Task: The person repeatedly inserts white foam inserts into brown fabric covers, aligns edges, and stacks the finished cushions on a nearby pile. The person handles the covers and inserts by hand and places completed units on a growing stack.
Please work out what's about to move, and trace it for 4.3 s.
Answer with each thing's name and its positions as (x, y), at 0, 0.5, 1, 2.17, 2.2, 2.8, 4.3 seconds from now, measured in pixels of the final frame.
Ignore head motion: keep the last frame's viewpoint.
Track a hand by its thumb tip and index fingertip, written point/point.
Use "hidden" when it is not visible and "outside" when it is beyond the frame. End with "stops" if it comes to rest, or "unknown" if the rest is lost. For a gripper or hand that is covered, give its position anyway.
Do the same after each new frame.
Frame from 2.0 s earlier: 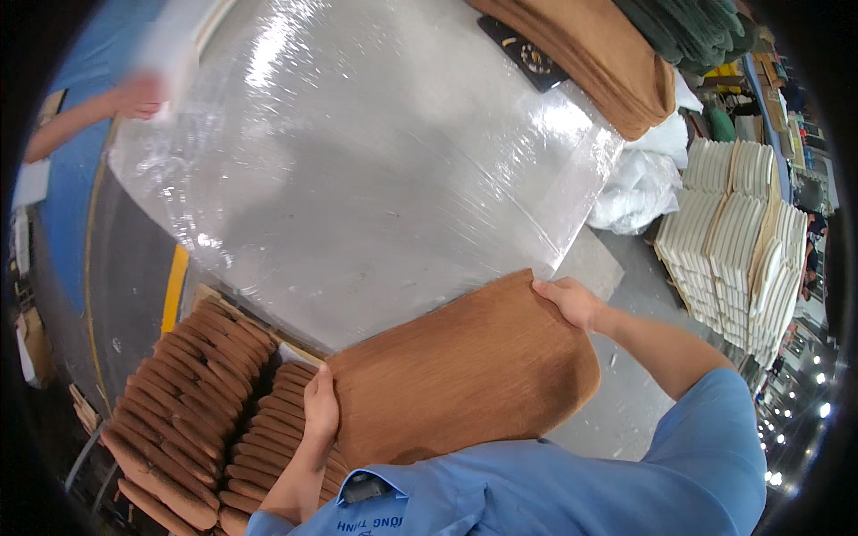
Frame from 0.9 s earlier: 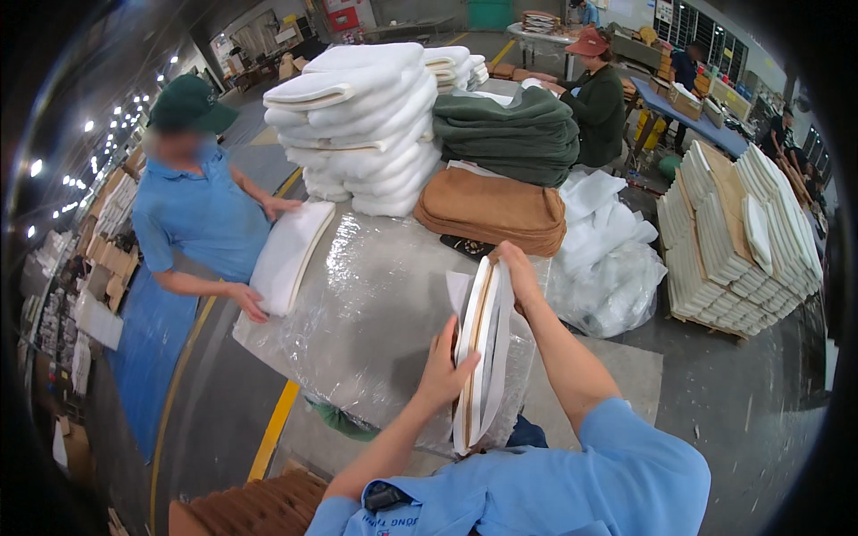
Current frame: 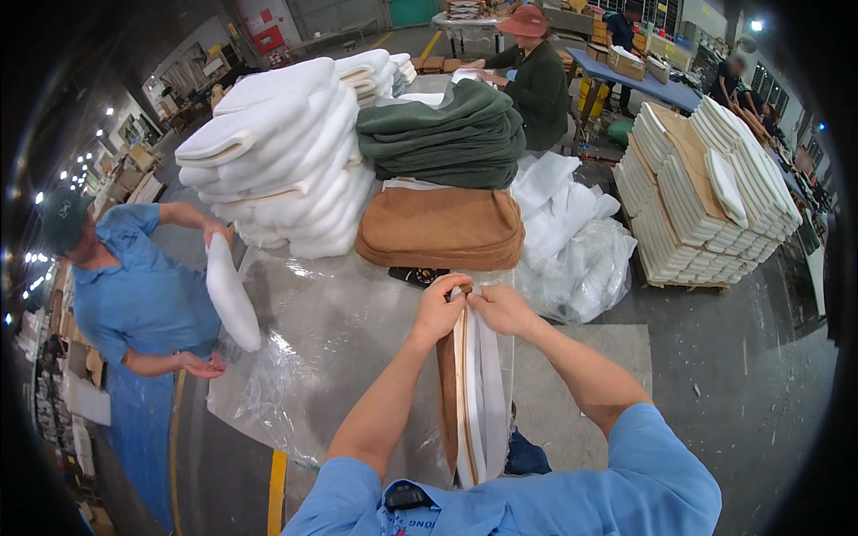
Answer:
brown cushion with white foam insert: (473, 386) (469, 382) (465, 385) (414, 403) (413, 399) (410, 427) (414, 436)
left hand: (460, 294)/(468, 279) (451, 284)/(460, 292) (445, 296)/(454, 302) (384, 491)/(373, 469) (370, 489)/(363, 467) (301, 356)/(321, 350) (363, 315)/(387, 337)
right hand: (469, 298)/(478, 306) (458, 319)/(471, 321) (457, 325)/(470, 325) (450, 276)/(460, 277) (455, 282)/(465, 287) (499, 478)/(492, 476) (352, 384)/(352, 383)

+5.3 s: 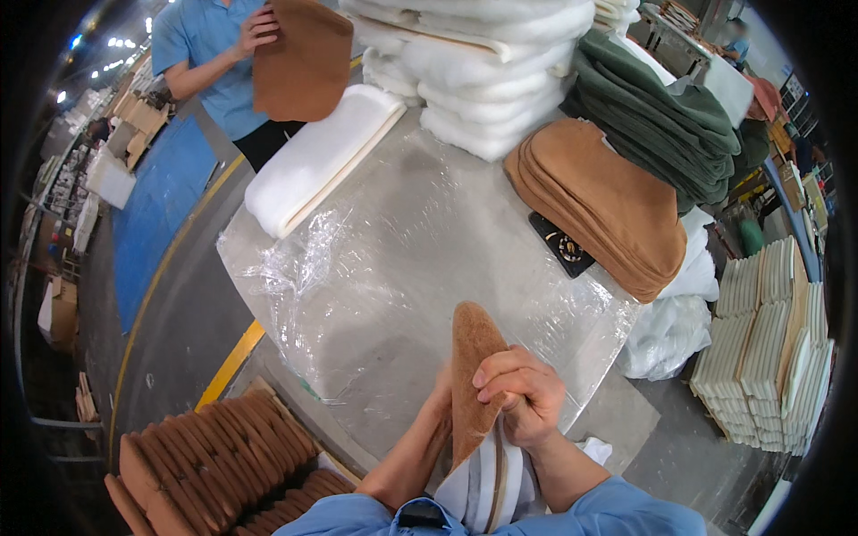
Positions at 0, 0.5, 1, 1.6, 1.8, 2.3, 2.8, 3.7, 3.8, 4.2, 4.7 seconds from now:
brown cushion with white foam insert: (483, 429) (483, 399) (473, 431) (450, 422) (455, 424) (458, 446) (463, 422) (465, 403) (464, 404) (478, 403) (481, 412)
left hand: (464, 334)/(494, 352) (452, 276)/(470, 312) (448, 284)/(472, 304) (401, 279)/(422, 270) (390, 279)/(417, 269) (394, 306)/(430, 276) (395, 277)/(434, 260) (449, 233)/(456, 231) (452, 230)/(460, 229) (468, 227)/(481, 226) (553, 247)/(558, 254)
right hand: (494, 398)/(482, 394) (492, 371)/(478, 378) (459, 363)/(454, 362) (519, 411)/(526, 382) (519, 430)/(522, 405) (456, 341)/(439, 304) (482, 210)/(450, 218) (463, 238)/(448, 204) (456, 234)/(447, 204) (464, 306)/(449, 286) (448, 315)/(446, 310)

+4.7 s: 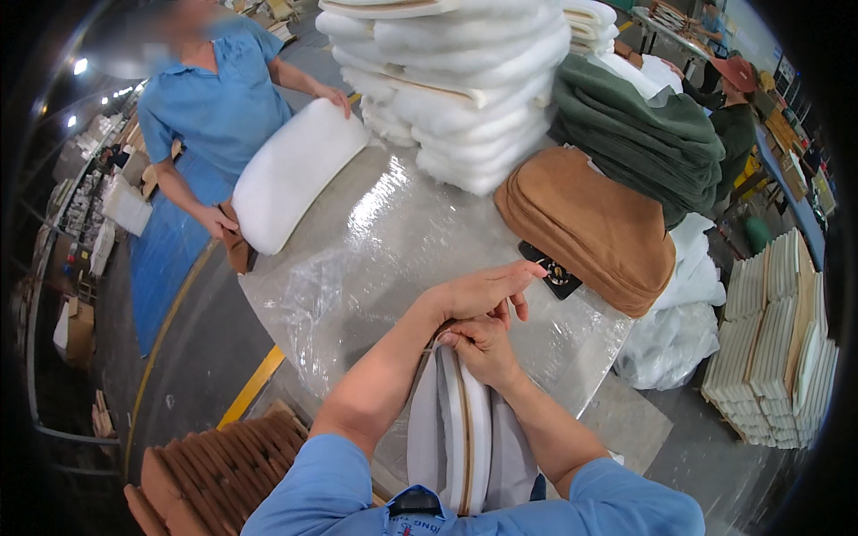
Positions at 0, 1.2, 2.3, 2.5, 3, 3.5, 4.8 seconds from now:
brown cushion with white foam insert: (469, 422) (475, 413) (480, 422) (492, 426) (507, 415) (509, 421) (480, 409)
left hand: (528, 278)/(537, 281) (435, 291)/(449, 287) (432, 518)/(421, 472) (455, 477)/(452, 439) (541, 323)/(555, 304) (548, 310)/(553, 311) (416, 465)/(422, 456)
right hand: (440, 339)/(439, 335) (524, 396)/(540, 354) (571, 289)/(538, 291) (561, 315)/(550, 297) (560, 326)/(562, 328) (543, 339)/(550, 339) (527, 285)/(518, 291)

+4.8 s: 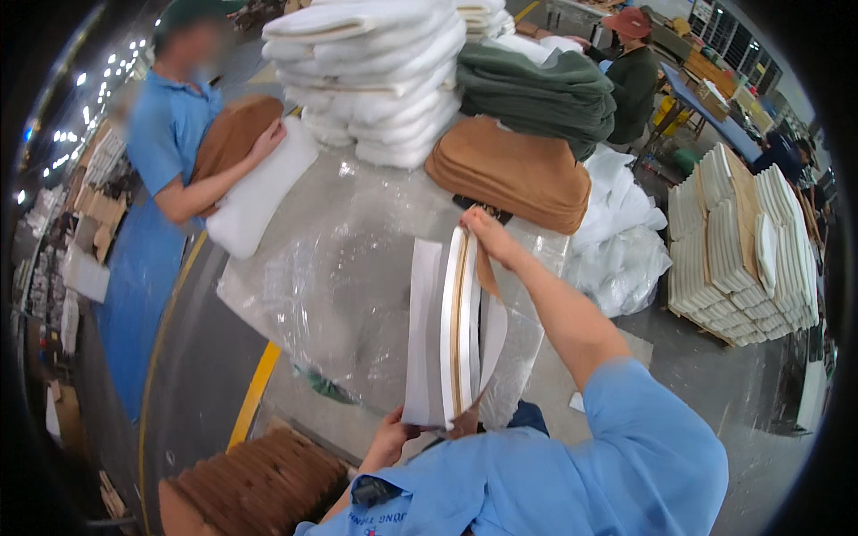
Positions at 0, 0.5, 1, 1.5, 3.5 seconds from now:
brown cushion with white foam insert: (456, 332) (441, 329) (456, 333) (474, 356) (477, 421)
left hand: (416, 408)/(418, 401) (426, 438)/(422, 412) (422, 429)/(423, 415) (383, 405)/(372, 387) (453, 371)/(446, 371)
right hand: (464, 215)/(459, 225) (461, 205)/(459, 213) (491, 224)/(487, 228) (576, 275)/(557, 272) (509, 355)/(513, 361)

